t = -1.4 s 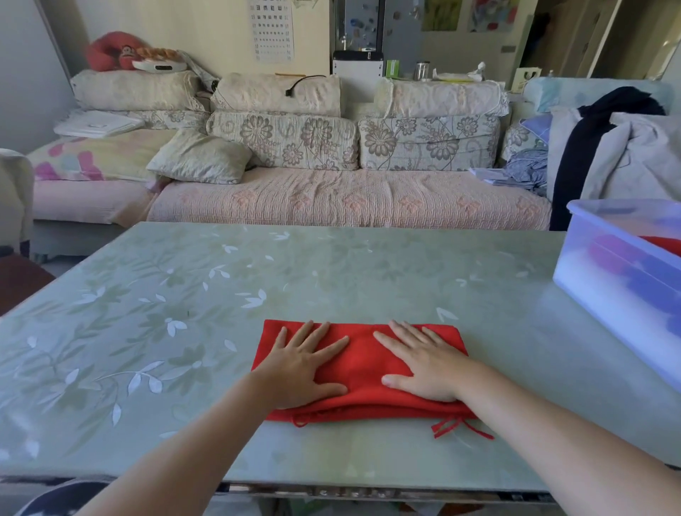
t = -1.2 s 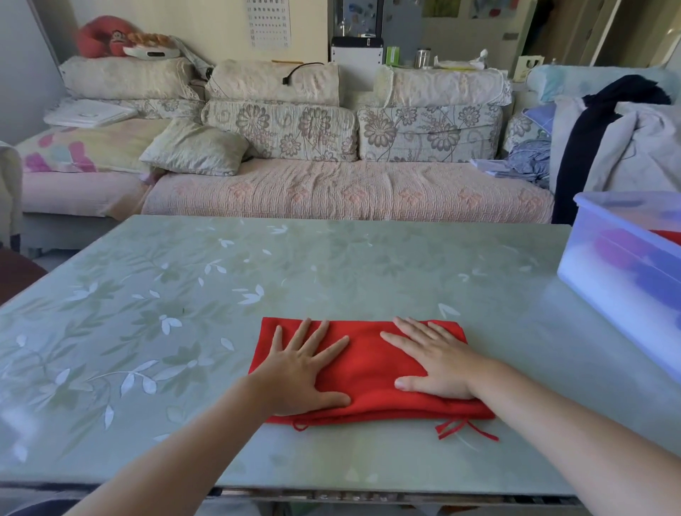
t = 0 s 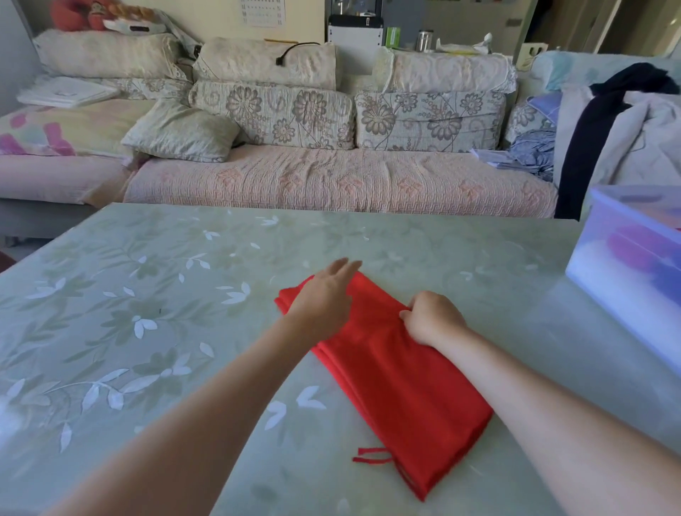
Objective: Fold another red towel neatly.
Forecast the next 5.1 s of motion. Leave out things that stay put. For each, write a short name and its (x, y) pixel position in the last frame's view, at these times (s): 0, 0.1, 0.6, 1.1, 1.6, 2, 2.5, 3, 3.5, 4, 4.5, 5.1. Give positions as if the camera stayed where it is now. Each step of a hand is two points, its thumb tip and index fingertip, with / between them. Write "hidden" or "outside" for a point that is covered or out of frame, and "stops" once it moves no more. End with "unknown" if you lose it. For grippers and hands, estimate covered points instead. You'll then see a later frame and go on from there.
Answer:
red towel: (388, 372) (404, 359) (405, 347) (412, 348) (412, 340) (421, 335) (410, 319) (412, 319) (424, 338) (415, 317) (407, 321) (436, 313)
left hand: (346, 298)/(359, 260) (359, 310)/(374, 273) (402, 382)/(398, 330) (403, 427)/(403, 371) (431, 449)/(429, 367) (378, 340)/(384, 331) (431, 383)/(422, 337) (405, 380)/(396, 317) (386, 320)/(375, 326) (387, 292)/(365, 281) (420, 314)/(422, 290) (433, 328)/(434, 300)
right hand: (403, 310)/(414, 313) (431, 310)/(441, 315) (425, 362)/(411, 321) (466, 438)/(440, 365) (480, 399)/(454, 380) (470, 336)/(462, 327) (458, 319)/(451, 293) (447, 365)/(429, 318) (459, 332)/(471, 344) (449, 285)/(460, 307) (422, 301)/(419, 293) (440, 342)/(447, 295)

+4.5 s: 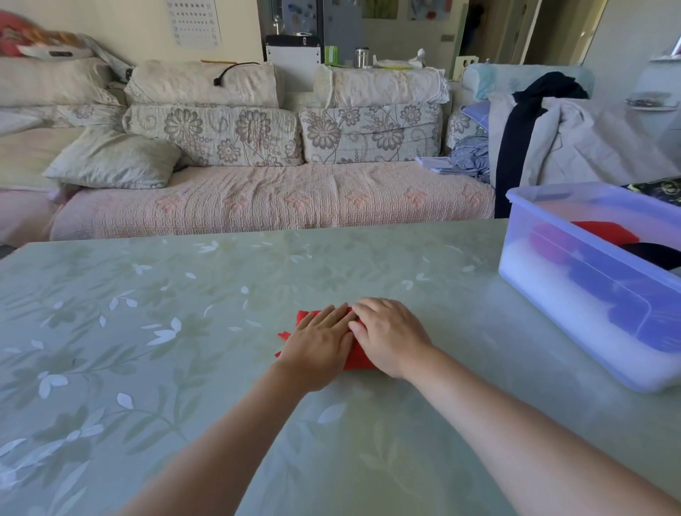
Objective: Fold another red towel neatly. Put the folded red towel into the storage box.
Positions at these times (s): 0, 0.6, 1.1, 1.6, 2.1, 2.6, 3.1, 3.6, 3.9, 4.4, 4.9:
red towel: (343, 340) (370, 329) (464, 356) (511, 359) (506, 358) (523, 341) (480, 321) (531, 263) (644, 176) (601, 227) (597, 229)
left hand: (351, 334)/(357, 306) (366, 345)/(368, 315) (468, 348)/(459, 330) (512, 337)/(482, 301) (496, 324)/(464, 319) (509, 320)/(503, 294) (479, 352)/(496, 245) (512, 246)/(525, 233) (614, 161)/(623, 136) (587, 193)/(582, 193) (592, 221)/(579, 214)
right hand: (353, 319)/(356, 310) (375, 358)/(382, 308) (484, 359)/(482, 344) (527, 343)/(515, 315) (531, 355)/(522, 324) (532, 340)/(546, 291) (502, 329)/(491, 306) (543, 260)/(545, 229) (662, 152)/(654, 133) (617, 193)/(596, 197) (618, 201)/(589, 199)

